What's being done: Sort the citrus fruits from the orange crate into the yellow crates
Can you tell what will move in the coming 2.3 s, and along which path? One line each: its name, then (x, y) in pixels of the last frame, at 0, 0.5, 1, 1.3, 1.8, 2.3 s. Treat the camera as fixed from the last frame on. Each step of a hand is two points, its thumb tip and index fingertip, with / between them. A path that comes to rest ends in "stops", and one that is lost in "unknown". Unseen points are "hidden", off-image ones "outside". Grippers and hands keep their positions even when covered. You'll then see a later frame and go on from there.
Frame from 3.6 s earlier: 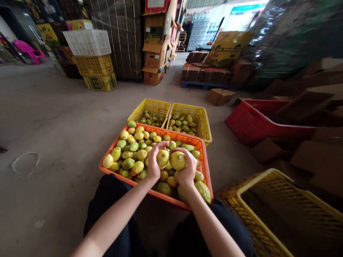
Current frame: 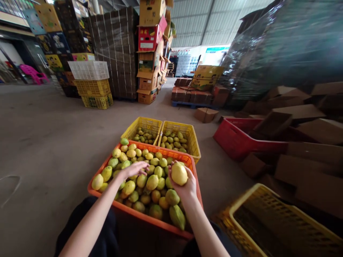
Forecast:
round yellow citrus fruit: (179, 174) (166, 166) hidden hidden hidden hidden
green citrus fruit: (124, 141) (124, 141) (124, 141) (124, 141) (129, 144) (163, 169)
right hand: (181, 165)/(178, 162) (166, 155)/(165, 157) (176, 163)/(175, 162) (174, 161)/(174, 162) (166, 167)/(168, 170) (159, 162)/(161, 163)

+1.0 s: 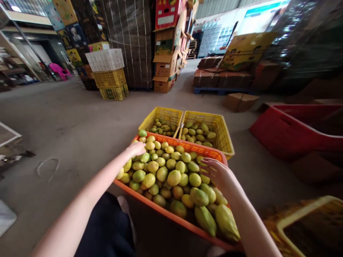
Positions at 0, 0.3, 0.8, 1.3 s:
green citrus fruit: (143, 133) (143, 133) (147, 137) (191, 169)
right hand: (207, 163)/(205, 162) (205, 161)/(204, 162) (193, 166)/(196, 170) (186, 161)/(188, 162)

